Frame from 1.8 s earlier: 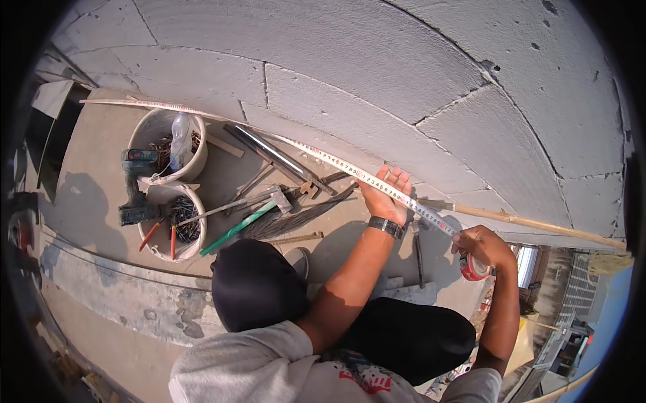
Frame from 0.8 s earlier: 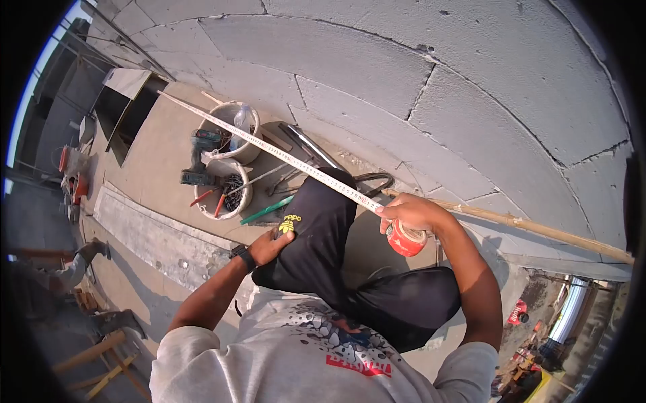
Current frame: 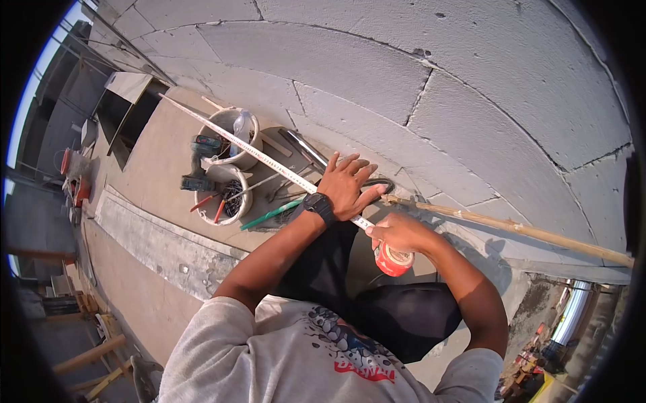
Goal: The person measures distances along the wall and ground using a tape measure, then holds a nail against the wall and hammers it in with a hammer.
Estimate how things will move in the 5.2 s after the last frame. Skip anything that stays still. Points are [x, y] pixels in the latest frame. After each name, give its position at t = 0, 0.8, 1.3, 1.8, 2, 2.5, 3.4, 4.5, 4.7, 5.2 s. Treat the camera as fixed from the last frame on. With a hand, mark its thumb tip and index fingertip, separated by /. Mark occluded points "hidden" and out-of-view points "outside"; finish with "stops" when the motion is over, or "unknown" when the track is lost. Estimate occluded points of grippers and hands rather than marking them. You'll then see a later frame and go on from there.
red tape measure: [393, 259] [463, 298] [499, 320] [446, 283] [385, 251] [436, 277] [378, 247] [354, 242] [343, 242] [315, 237]
left hand: [382, 191]/[373, 166] [374, 187]/[366, 172] [377, 185]/[367, 173] [377, 185]/[364, 176] [373, 186]/[360, 174] [366, 181]/[353, 172] [331, 179]/[313, 174] [306, 195]/[286, 185] [293, 200]/[273, 185] [261, 214]/[244, 197]
right hand: [369, 230]/[379, 245] [442, 271]/[447, 285] [480, 299]/[480, 310] [420, 260]/[428, 272] [363, 224]/[375, 240] [413, 251]/[422, 267] [355, 224]/[365, 235] [331, 226]/[348, 240] [321, 227]/[339, 240] [292, 228]/[314, 232]

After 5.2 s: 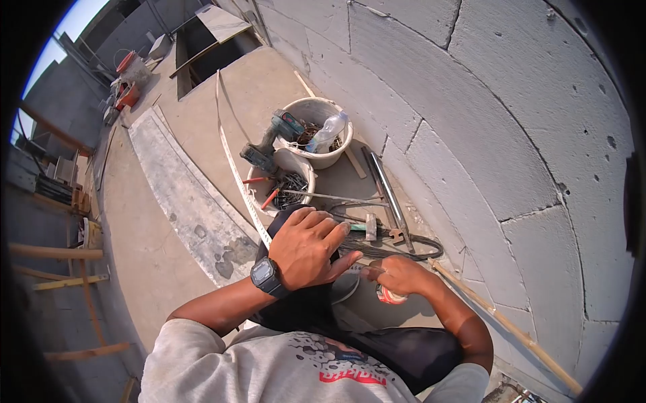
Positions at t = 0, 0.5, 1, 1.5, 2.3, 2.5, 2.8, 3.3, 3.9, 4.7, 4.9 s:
red tape measure: [391, 294] [429, 336] [430, 331] [443, 351] [439, 346] [438, 343] [437, 349] [435, 351] [471, 371] [451, 365] [450, 369]
left hand: [356, 253]/[346, 227] [429, 275]/[428, 252] [414, 253]/[406, 229] [419, 244]/[405, 224] [390, 207]/[385, 197] [355, 172]/[353, 155] [263, 135]/[255, 137] [263, 126]/[263, 125] [277, 163]/[254, 152] [424, 248]/[415, 216] [421, 245]/[411, 220]
right hand: [365, 271]/[378, 279] [426, 303]/[425, 320] [415, 301]/[419, 316] [433, 317]/[438, 331] [429, 310]/[432, 323] [429, 307]/[435, 320] [423, 315]/[430, 328] [424, 314]/[428, 329] [463, 343]/[463, 351] [448, 332]/[454, 343] [448, 337]/[454, 347]

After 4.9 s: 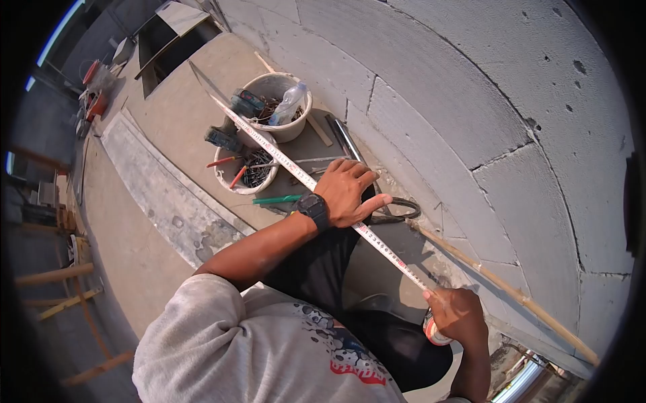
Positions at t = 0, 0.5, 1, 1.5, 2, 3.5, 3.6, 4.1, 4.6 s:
red tape measure: [436, 330] [486, 355] [508, 374] [512, 382] [488, 335] [499, 359] [502, 358] [475, 327] [431, 291]
left hand: [385, 199]/[373, 176] [386, 195]/[372, 175] [384, 196]/[371, 175] [380, 191]/[368, 172] [386, 198]/[372, 177] [367, 197]/[360, 174] [358, 197]/[353, 170] [363, 209]/[359, 175] [328, 222]/[338, 187]
right hand: [429, 295]/[438, 307] [473, 329]/[470, 339] [504, 347]/[496, 358] [513, 356]/[508, 369] [471, 313]/[473, 320] [503, 336]/[497, 347] [504, 340]/[497, 351] [452, 324]/[454, 317] [407, 282]/[412, 275]

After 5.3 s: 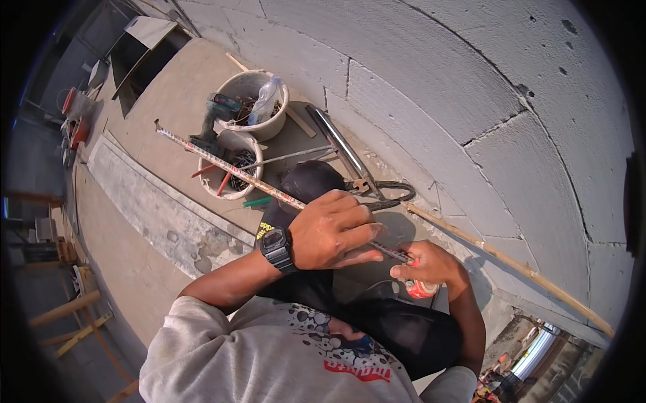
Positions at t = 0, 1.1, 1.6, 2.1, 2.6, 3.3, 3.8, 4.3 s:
red tape measure: [421, 287] [422, 255] [267, 155] [310, 199] [316, 180] stops
claw hammer with black grip: hidden hidden [456, 273] [444, 275] [435, 273] [442, 237] [442, 221] [434, 229]
left hand: [375, 255]/[378, 232] [417, 257]/[406, 223] [294, 174]/[285, 119] [320, 198]/[314, 181] [433, 184]/[435, 191] stops
right hand: [394, 275]/[395, 259] [439, 216]/[412, 209] [435, 266]/[439, 268] [430, 287]/[437, 287] [415, 292]/[420, 293] [421, 246]/[430, 250] [422, 231]/[431, 237] [419, 235]/[429, 241]

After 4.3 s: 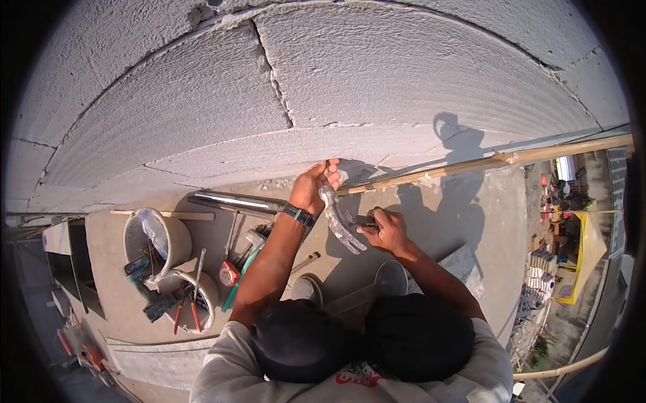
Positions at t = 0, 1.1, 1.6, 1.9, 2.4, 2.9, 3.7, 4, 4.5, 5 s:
claw hammer with black grip: [355, 224] [356, 205] [355, 200] [356, 199] [356, 203] [353, 215] [352, 209] [353, 211] [353, 199] [353, 194]
left hand: [322, 162]/[336, 162] [326, 163]/[335, 163] [326, 165]/[334, 164] [326, 165]/[334, 165] [326, 167]/[333, 166] [322, 164]/[331, 163] [306, 167]/[329, 163] [299, 164]/[329, 164] [291, 164]/[328, 165] [288, 163]/[328, 165]
right hand: [357, 227]/[373, 219] [357, 215]/[376, 213] [357, 217]/[373, 211] [360, 214]/[375, 210] [359, 214]/[374, 208] [356, 223]/[373, 215] [354, 218]/[370, 210] [356, 218]/[371, 212] [356, 210]/[372, 207] [357, 205]/[371, 203]

